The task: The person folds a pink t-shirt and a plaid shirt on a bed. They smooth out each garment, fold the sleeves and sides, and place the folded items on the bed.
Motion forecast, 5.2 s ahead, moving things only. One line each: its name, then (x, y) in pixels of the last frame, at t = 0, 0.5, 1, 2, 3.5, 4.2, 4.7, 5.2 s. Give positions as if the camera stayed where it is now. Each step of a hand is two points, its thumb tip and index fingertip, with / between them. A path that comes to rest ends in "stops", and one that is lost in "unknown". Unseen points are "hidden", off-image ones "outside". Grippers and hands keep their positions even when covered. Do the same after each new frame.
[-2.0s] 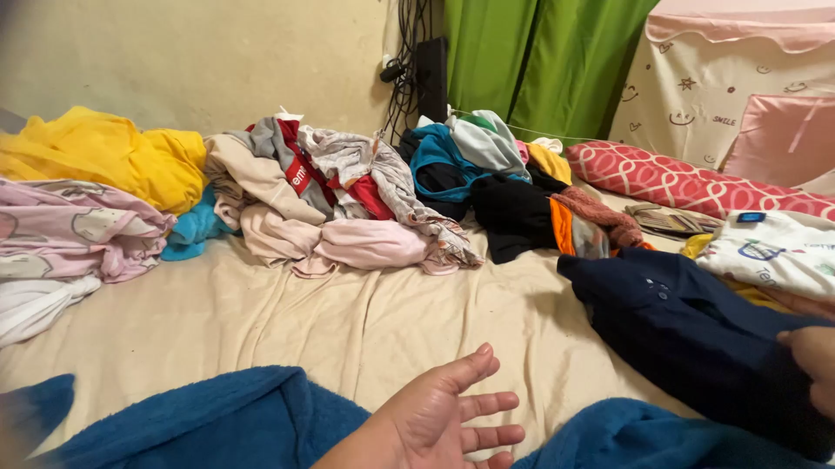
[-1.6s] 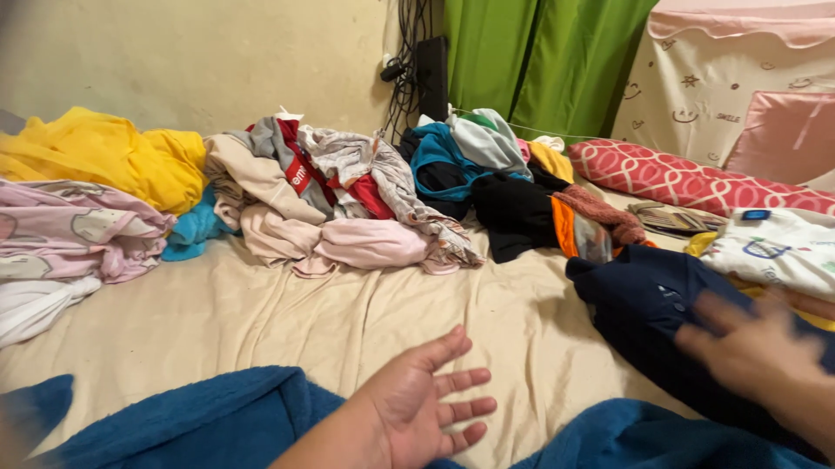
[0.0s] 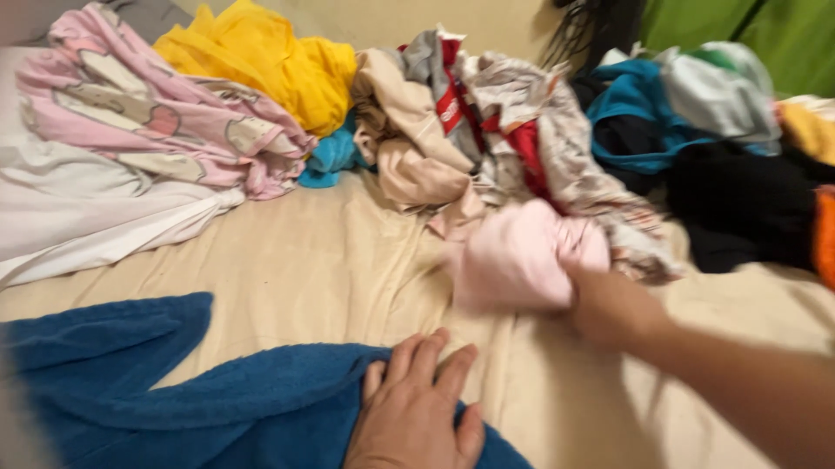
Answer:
light pink t-shirt: (522, 258) outside hidden outside outside hidden hidden hidden
left hand: (473, 413)/(468, 344) (462, 333)/(485, 361) (492, 198)/(493, 206) (389, 208)/(387, 174) (395, 338)/(461, 376) outside/(746, 432) (608, 375)/outside (465, 347)/(459, 283)
right hand: (577, 307)/(564, 260) (589, 459)/(541, 424) outside outside outside/(601, 464) outside/(737, 355) outside/(542, 439) (825, 259)/(751, 289)

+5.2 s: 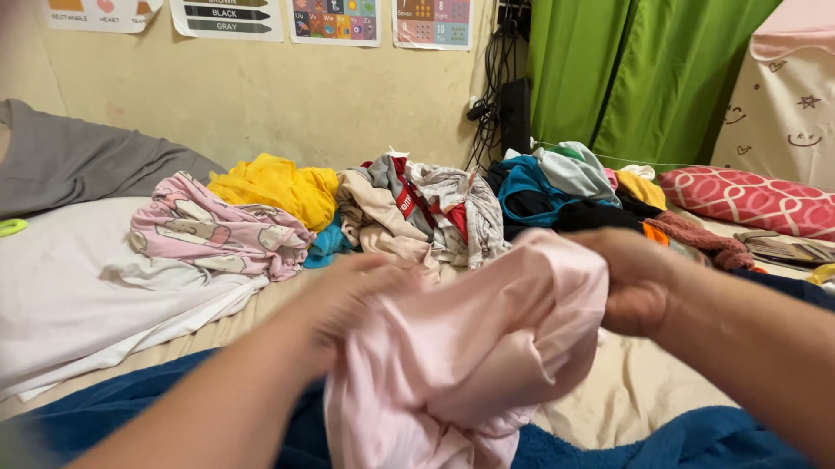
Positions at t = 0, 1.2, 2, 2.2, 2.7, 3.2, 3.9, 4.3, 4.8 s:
light pink t-shirt: (463, 352) (501, 356) (458, 331) (451, 331) (459, 327) (484, 331) (527, 340) (503, 348) (493, 363)
left hand: (410, 277)/(412, 267) (461, 366)/(460, 353) (395, 218)/(439, 220) (309, 240)/(351, 235) (411, 211)/(457, 221) (428, 218)/(458, 219) (514, 408)/(510, 423) (450, 223)/(494, 258) (455, 274)/(450, 245)
right hand: (542, 234)/(516, 248) (570, 275)/(533, 277) (526, 286)/(530, 298) (614, 270)/(618, 295) (500, 332)/(480, 331) (513, 322)/(495, 320) (573, 204)/(555, 215) (561, 215)/(542, 230) (520, 291)/(526, 306)

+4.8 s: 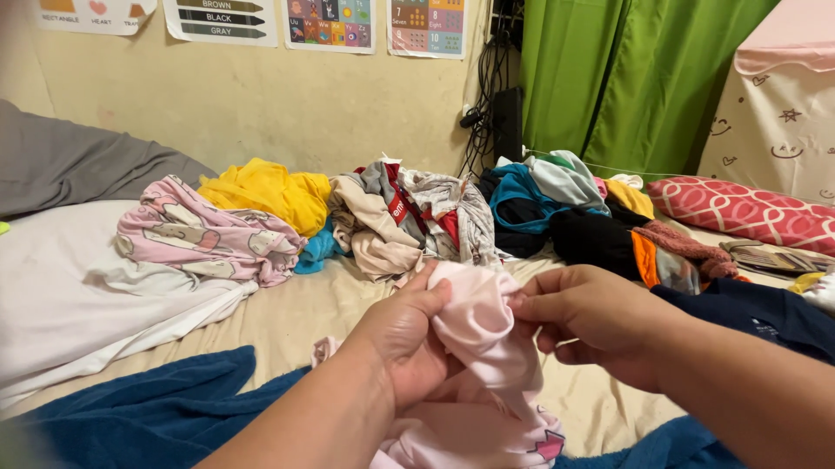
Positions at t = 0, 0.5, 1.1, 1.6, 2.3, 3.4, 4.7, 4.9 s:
light pink t-shirt: (485, 371) (485, 382) (476, 338) (461, 347) (477, 320) (473, 341) (503, 347) (517, 336)
left hand: (448, 283)/(443, 254) (464, 276)/(503, 297) (470, 262)/(500, 291) (469, 240)/(495, 240) (453, 433)/(411, 356) (434, 209)/(440, 215) (395, 275)/(402, 255) (365, 308)/(366, 294)
right hand: (512, 300)/(518, 315) (508, 309)/(490, 299) (549, 226)/(516, 234) (497, 294)/(501, 288) (690, 143)/(643, 158) (492, 334)/(483, 339) (562, 265)/(544, 266) (581, 208)/(565, 224)

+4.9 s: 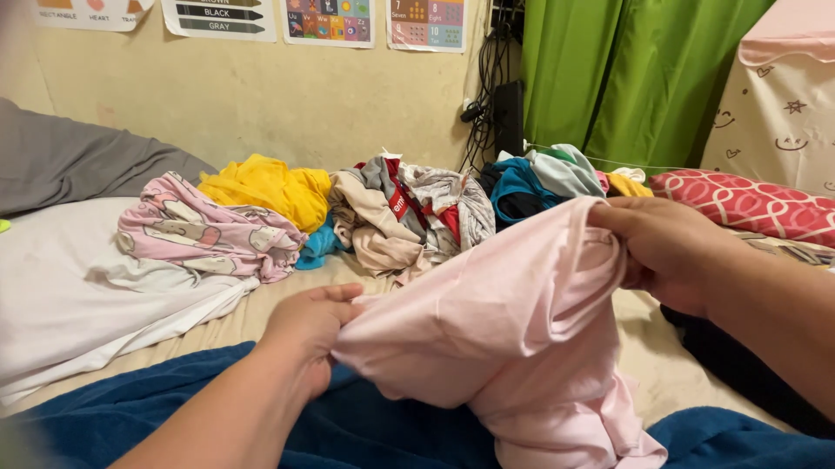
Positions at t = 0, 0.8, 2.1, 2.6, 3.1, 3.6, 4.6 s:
light pink t-shirt: (515, 332) (469, 385) (447, 325) (490, 242) (473, 245) (474, 360) (498, 363)
left hand: (362, 303)/(364, 289) (339, 343)/(317, 379) (275, 280)/(289, 273) (276, 141)/(286, 115) (325, 98)/(299, 37) (337, 334)/(311, 315) (333, 366)/(326, 380)
right hand: (582, 202)/(566, 219) (588, 364)/(615, 403) (645, 205)/(645, 229) (652, 117)/(631, 67) (729, 54)/(662, 82) (608, 351)/(623, 360) (687, 335)/(670, 337)

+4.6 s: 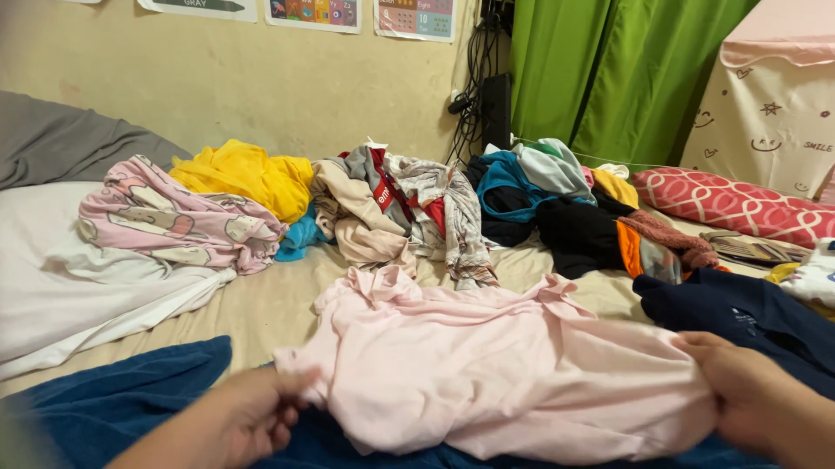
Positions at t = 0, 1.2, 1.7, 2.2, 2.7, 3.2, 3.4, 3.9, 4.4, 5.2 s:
light pink t-shirt: (489, 365) (466, 360) (476, 366) (489, 354) (469, 359) (451, 340) (449, 302) (434, 231) (426, 355) (417, 377)
left hand: (319, 368)/(311, 383) (239, 335)/(253, 329) (345, 373)/(360, 320) (338, 379)/(357, 363) (329, 405)/(333, 382) (309, 321)/(333, 336) (350, 249)/(385, 260) (302, 226)/(315, 217) outside/(230, 413) (255, 385)/(203, 397)
right hand: (678, 337)/(660, 338) (692, 380)/(639, 361) (671, 356)/(648, 343) (677, 336)/(664, 338) (684, 373)/(624, 364) (611, 336)/(594, 368) (536, 267)/(492, 288) (610, 239)/(597, 231) (678, 410)/(676, 397) (635, 404)/(657, 401)

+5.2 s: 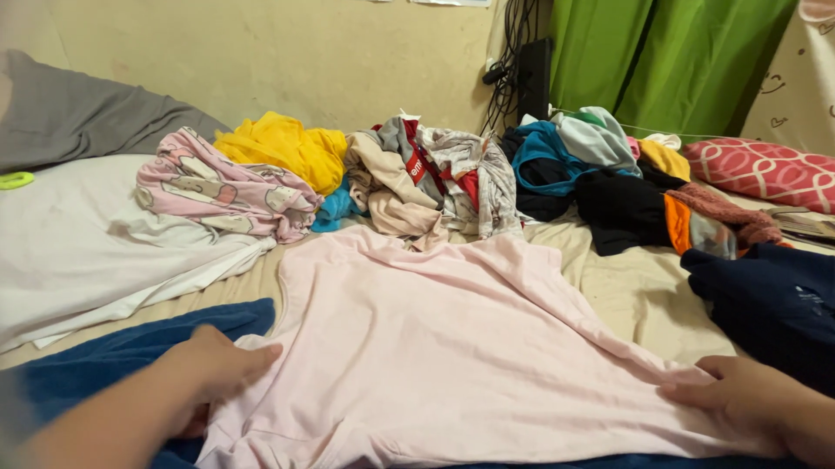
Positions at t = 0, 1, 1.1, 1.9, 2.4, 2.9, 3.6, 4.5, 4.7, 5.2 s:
light pink t-shirt: (437, 352) (425, 345) (419, 343) (437, 353) (474, 331) (482, 331) (452, 341) (446, 355) (450, 354) (437, 350)
left hand: (278, 353)/(229, 363) (271, 311)/(245, 321) (282, 304)/(260, 313) (356, 289)/(343, 248) (406, 265)/(410, 255) (402, 232)/(394, 234) (330, 277)/(324, 251) (439, 423)/(429, 365) (429, 447)/(429, 388) (214, 379)/(189, 370)
right hand: (665, 387)/(689, 385) (570, 300)/(589, 306) (560, 303)/(576, 309) (557, 280)/(542, 246) (577, 216)/(586, 217) (588, 229)/(600, 226) (586, 302)/(580, 275) (533, 422)/(516, 374) (556, 447)/(543, 392) (620, 419)/(622, 380)

